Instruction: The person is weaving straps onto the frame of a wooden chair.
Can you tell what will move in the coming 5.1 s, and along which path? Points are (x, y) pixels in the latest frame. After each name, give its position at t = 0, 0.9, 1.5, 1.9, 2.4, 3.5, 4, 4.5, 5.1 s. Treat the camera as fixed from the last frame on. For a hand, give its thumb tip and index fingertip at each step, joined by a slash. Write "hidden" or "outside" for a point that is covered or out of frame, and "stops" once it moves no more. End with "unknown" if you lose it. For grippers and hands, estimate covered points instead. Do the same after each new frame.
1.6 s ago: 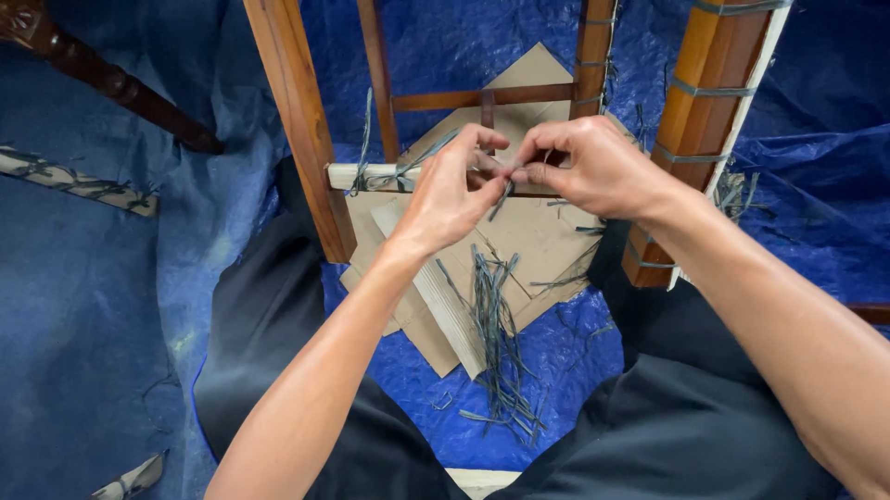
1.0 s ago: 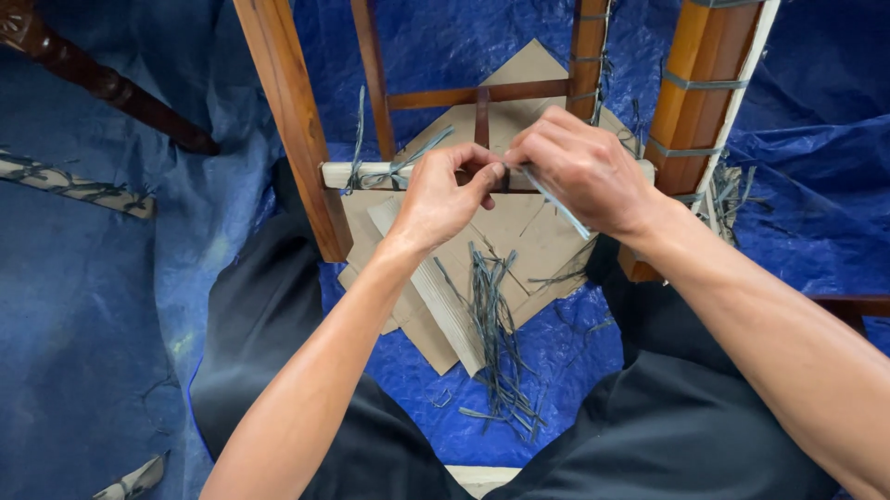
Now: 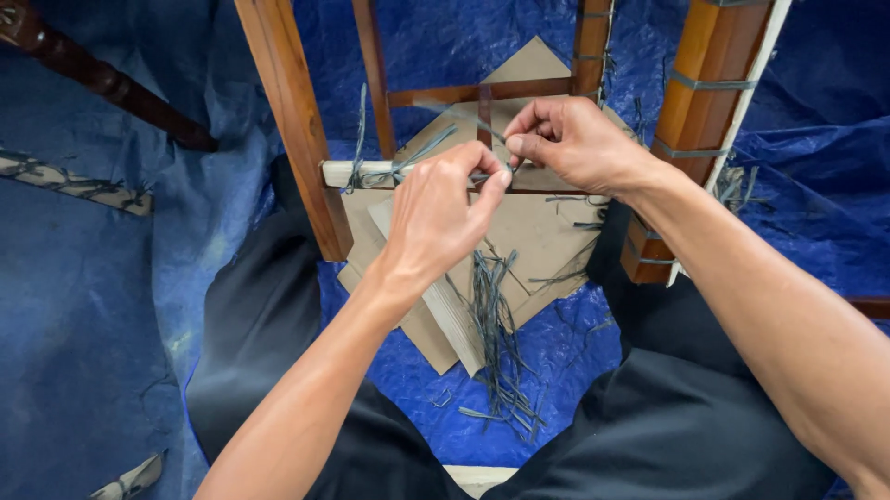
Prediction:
left hand: (502, 176)/(491, 177) (486, 156)/(492, 130) (506, 167)/(489, 141) (499, 158)/(494, 131) (499, 160)/(495, 157) (487, 201)/(481, 194) (493, 191)/(487, 187) (497, 169)/(492, 150) (492, 173)/(512, 159)
right hand: (512, 144)/(512, 145) (507, 167)/(512, 167) (517, 163)/(515, 150) (514, 157)/(521, 137) (519, 157)/(524, 139) (539, 128)/(547, 120) (516, 218)/(522, 216) (514, 311)/(517, 311) (502, 316)/(507, 314)

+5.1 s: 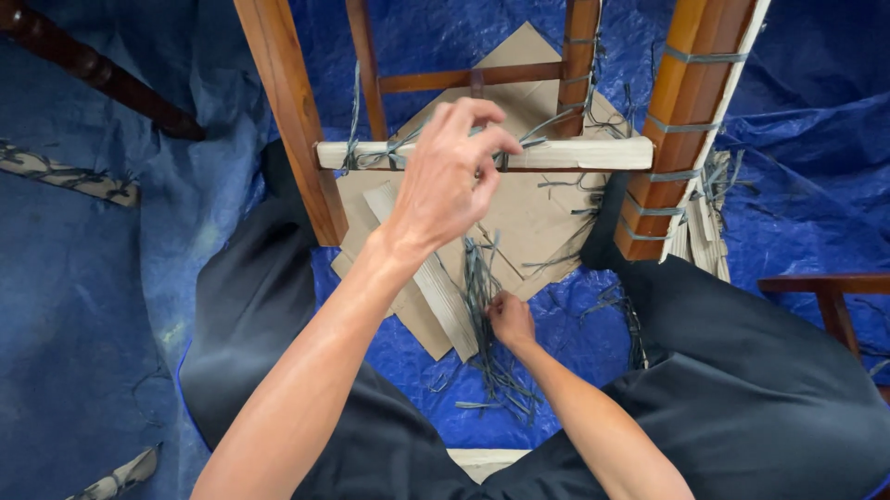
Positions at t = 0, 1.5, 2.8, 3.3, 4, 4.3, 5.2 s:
gray plastic tying strap: (492, 299) (527, 209) (553, 154) (555, 157) (535, 158) (534, 160) (532, 171)
left hand: (484, 162)/(504, 147) (526, 168)/(522, 146) (539, 168)/(541, 154) (533, 153)/(533, 144) (541, 143)/(528, 137) (540, 143)/(528, 135) (530, 193)/(516, 199)
right hand: (490, 307)/(495, 305) (531, 180)/(527, 173) (582, 87)/(566, 109) (579, 111)/(581, 123) (532, 180)/(551, 144) (525, 187)/(519, 188) (547, 242)/(538, 236)

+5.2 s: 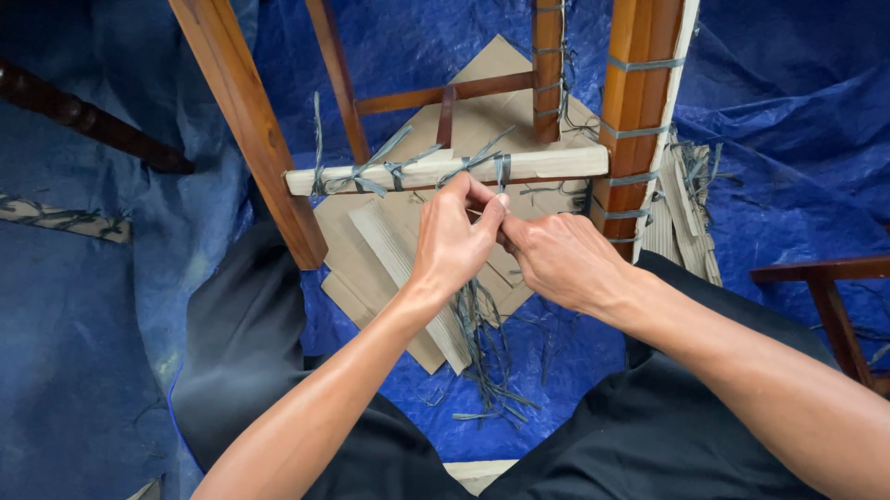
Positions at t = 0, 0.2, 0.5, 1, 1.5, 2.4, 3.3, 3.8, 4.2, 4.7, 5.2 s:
left hand: (502, 196)/(489, 203) (506, 200)/(494, 207) (499, 194)/(487, 201) (492, 228)/(493, 231) (504, 165)/(493, 165) (503, 183)/(499, 159) (496, 202)/(492, 200) (497, 216)/(490, 217) (510, 206)/(501, 210) (504, 165)/(499, 159) (507, 171)/(503, 160)
right hand: (524, 242)/(516, 237) (512, 232)/(523, 234) (514, 187)/(497, 172) (513, 143)/(512, 148) (509, 177)/(504, 169) (520, 185)/(518, 175) (533, 133)/(541, 131) (523, 128)/(536, 120) (513, 192)/(508, 180) (510, 188)/(508, 180) (521, 165)/(528, 161)

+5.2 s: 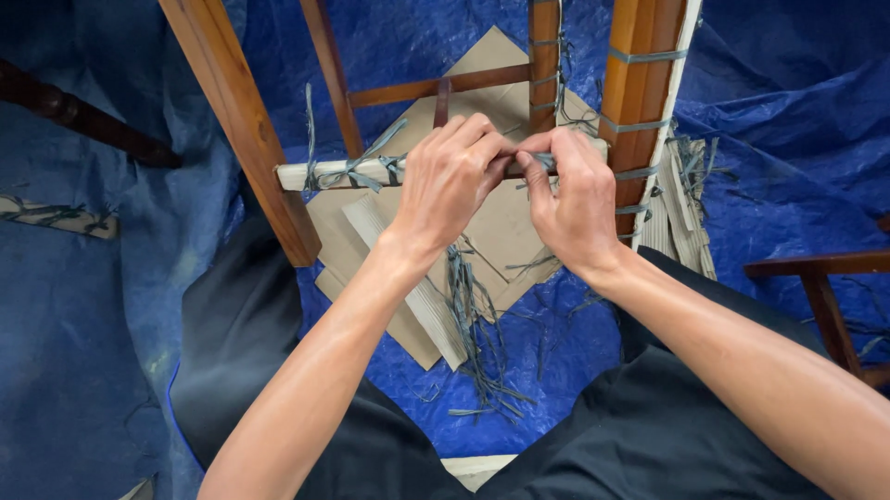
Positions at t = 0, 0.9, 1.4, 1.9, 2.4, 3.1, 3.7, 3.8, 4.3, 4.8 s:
gray plastic tying strap: (520, 160) (510, 146) (508, 151) (511, 149) (508, 151) (507, 152) (501, 166) stops
left hand: (508, 165)/(505, 153) (506, 161)/(502, 155) (500, 162)/(497, 150) (502, 173)/(506, 154) (500, 168)/(496, 146) (488, 166)/(478, 148) (448, 180)/(438, 150) (394, 225)/(377, 207) (439, 428)/(429, 416) (479, 429)/(475, 413)
right hand: (523, 158)/(531, 154) (516, 158)/(516, 158) (515, 160)/(511, 160) (516, 164)/(512, 163) (513, 169)/(507, 163) (543, 142)/(554, 142) (684, 235)/(693, 229) (711, 261)/(735, 251) (734, 200)/(746, 195) (810, 409)/(854, 407)

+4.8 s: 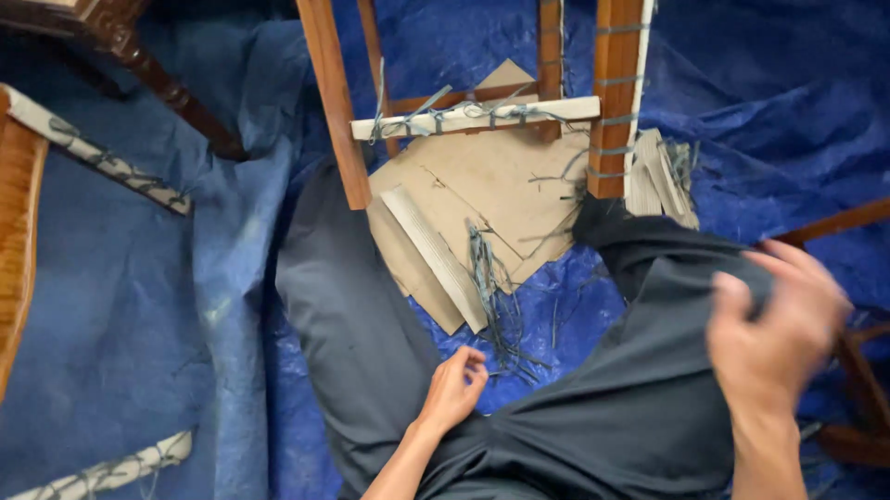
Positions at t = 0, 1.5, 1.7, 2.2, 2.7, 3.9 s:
gray plastic tying strap: hidden (496, 309) (494, 311) (504, 290) (561, 301) (512, 149)
left hand: (483, 371)/(480, 359) (467, 354)/(464, 349) (466, 352)/(465, 347) (470, 329)/(481, 330) (443, 274)/(453, 283) (523, 90)/(500, 104)
right hand: (723, 285)/(749, 276) (499, 320)/(507, 318) (497, 309)/(498, 311) (515, 280)/(506, 287) (563, 301)/(549, 302) (513, 143)/(510, 137)

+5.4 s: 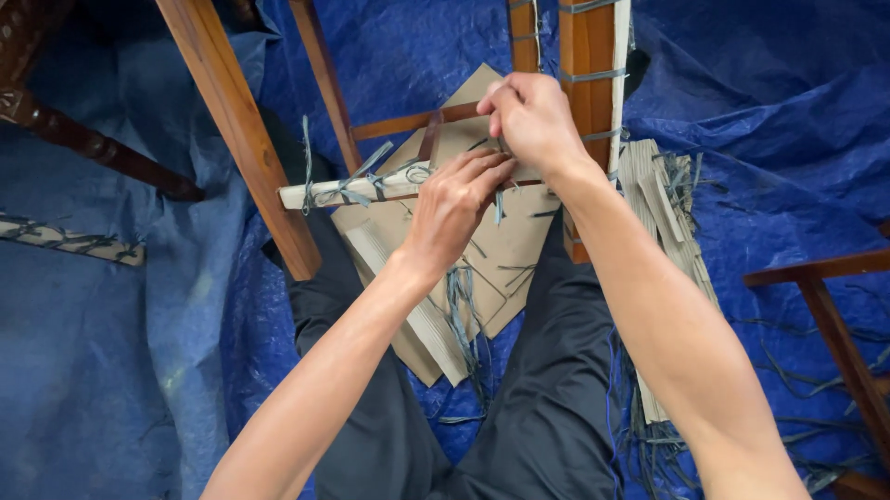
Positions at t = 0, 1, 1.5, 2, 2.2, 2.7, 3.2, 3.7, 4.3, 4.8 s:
gray plastic tying strap: (501, 178) (498, 175) (513, 196) (507, 188) (503, 188) (488, 176) (506, 162) (502, 175) (506, 171) (508, 170)
left hand: (499, 187)/(508, 160) (492, 144)/(492, 153) (506, 202)/(520, 188) (498, 186)/(515, 172) (497, 186)/(512, 173) (489, 155)/(492, 140) (499, 142)/(491, 118) (469, 166)/(476, 156) (494, 171)/(491, 164) (495, 169)/(490, 167)
right hand: (496, 90)/(485, 114) (504, 197)/(495, 199) (541, 187)/(534, 199) (525, 170)/(513, 155) (519, 179)/(505, 158) (508, 164)/(504, 157) (507, 163)/(505, 169) (508, 163)/(511, 178) (509, 159)/(513, 177) (514, 156)/(515, 173)

